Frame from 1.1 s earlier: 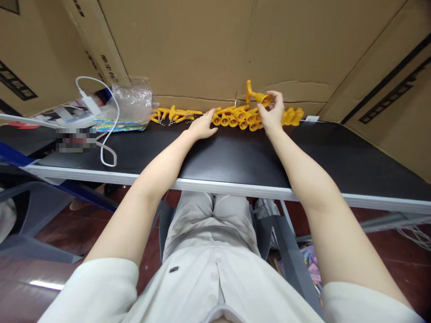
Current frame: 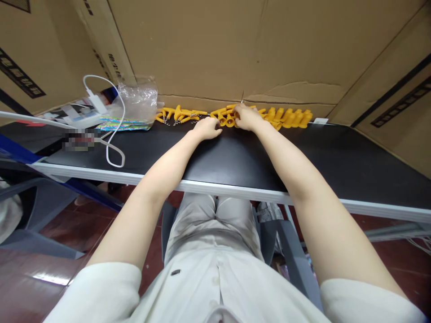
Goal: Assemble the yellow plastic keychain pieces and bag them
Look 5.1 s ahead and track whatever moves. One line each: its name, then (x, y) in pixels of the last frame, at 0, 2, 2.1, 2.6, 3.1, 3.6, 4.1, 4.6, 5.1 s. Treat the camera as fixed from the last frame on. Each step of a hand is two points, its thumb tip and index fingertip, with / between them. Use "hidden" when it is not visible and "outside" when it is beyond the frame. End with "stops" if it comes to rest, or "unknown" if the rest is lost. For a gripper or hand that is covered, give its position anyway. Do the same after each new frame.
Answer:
yellow plastic corkscrew sleeve: hidden (290, 130) (290, 133) (290, 134) (287, 135) (283, 134) (285, 114) (257, 114) (251, 120)
yellow T-handle with metal spiral: hidden hidden hidden (200, 120) (207, 124) (205, 124) (208, 130) (217, 121) (218, 120)
left hand: (219, 130)/(218, 129) (200, 121)/(203, 114) (196, 120)/(199, 116) (201, 128)/(206, 121) (207, 129)/(207, 125) (203, 129)/(209, 123) (204, 130)/(209, 129) (213, 127)/(216, 118) (215, 126)/(217, 117)
right hand: (238, 119)/(232, 113) (289, 128)/(290, 128) (289, 131)/(291, 130) (284, 129)/(293, 127) (282, 133)/(292, 126) (273, 133)/(286, 132) (288, 119)/(292, 112) (254, 118)/(252, 109) (250, 124)/(248, 116)

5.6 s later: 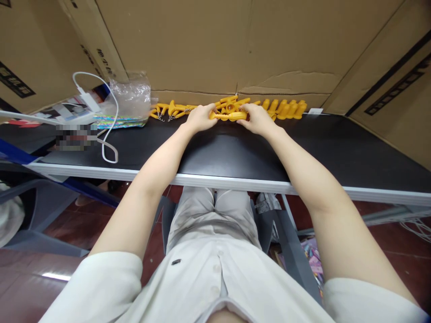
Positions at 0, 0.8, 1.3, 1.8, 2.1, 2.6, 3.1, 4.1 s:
right hand: (235, 121)/(236, 111) (233, 102)/(237, 117) (236, 98)/(237, 117) (237, 96)/(236, 116) (233, 114)/(239, 111) (233, 102)/(239, 115) stops

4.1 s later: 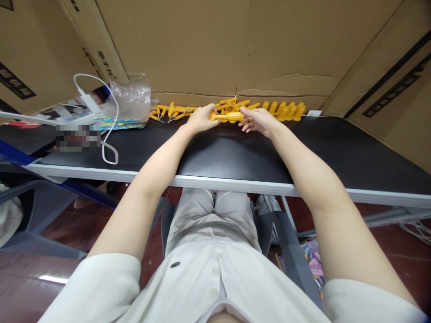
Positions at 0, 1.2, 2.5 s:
yellow plastic corkscrew sleeve: (235, 117) (244, 90) (241, 105)
yellow T-handle with metal spiral: (215, 117) (228, 85) hidden
left hand: (217, 123)/(216, 116) (210, 121)/(211, 121) (213, 124)/(214, 126)
right hand: (233, 103)/(238, 115) (230, 89)/(237, 85) (278, 116)/(284, 112)

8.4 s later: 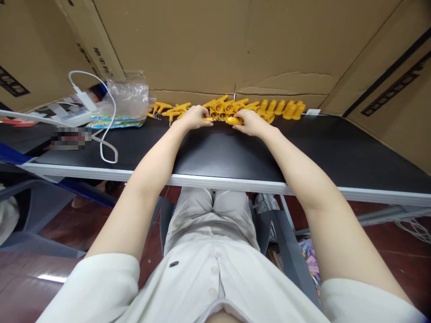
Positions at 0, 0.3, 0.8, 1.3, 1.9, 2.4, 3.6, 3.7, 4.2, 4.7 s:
left hand: (210, 125)/(206, 123) (211, 126)/(211, 124) (211, 119)/(213, 110) (208, 123)/(210, 113) stops
right hand: (231, 128)/(231, 124) (230, 128)/(230, 124) (229, 123)/(229, 118) (229, 123)/(234, 112) (231, 108)/(233, 115) (231, 100)/(232, 115) (232, 103)/(234, 115) (231, 108)/(234, 114) (229, 106)/(234, 117) (228, 112)/(233, 116)

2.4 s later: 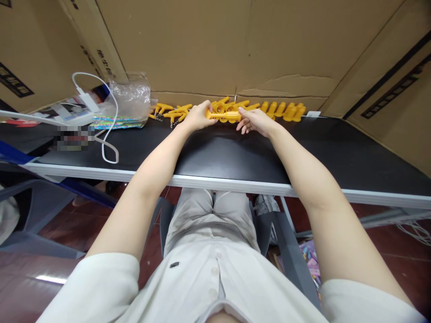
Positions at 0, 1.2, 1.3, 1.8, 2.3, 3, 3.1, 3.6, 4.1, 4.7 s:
right hand: (232, 102)/(233, 117) (233, 105)/(235, 117) (232, 110)/(234, 116) (230, 108)/(235, 119) (229, 113)/(234, 117) (232, 101)/(231, 119) (232, 101)/(231, 118) (228, 114)/(233, 117) (227, 113)/(235, 117) (229, 108)/(236, 116)

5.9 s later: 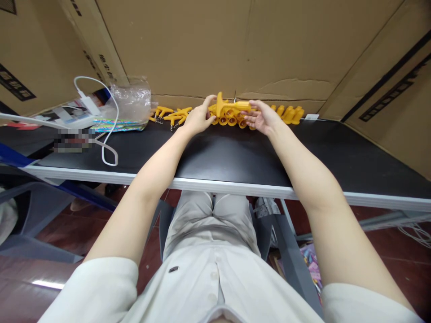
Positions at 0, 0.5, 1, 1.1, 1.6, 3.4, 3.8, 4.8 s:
yellow plastic corkscrew sleeve: (242, 107) (263, 101) (260, 108) (258, 108) (253, 110) stops
yellow T-handle with metal spiral: (220, 105) (249, 94) (247, 103) (246, 103) (242, 106) hidden hidden hidden
left hand: (212, 121)/(216, 104) (212, 123)/(214, 123) (213, 125)/(214, 124) (213, 125)/(214, 125) (213, 126)/(214, 126) (213, 125)/(215, 127) stops
right hand: (245, 99)/(246, 105) (250, 104)/(259, 96) (254, 112)/(256, 102) (256, 111)/(256, 104) (257, 114)/(253, 109) (266, 111)/(263, 109) (268, 112)/(266, 107) (282, 118)/(282, 115)

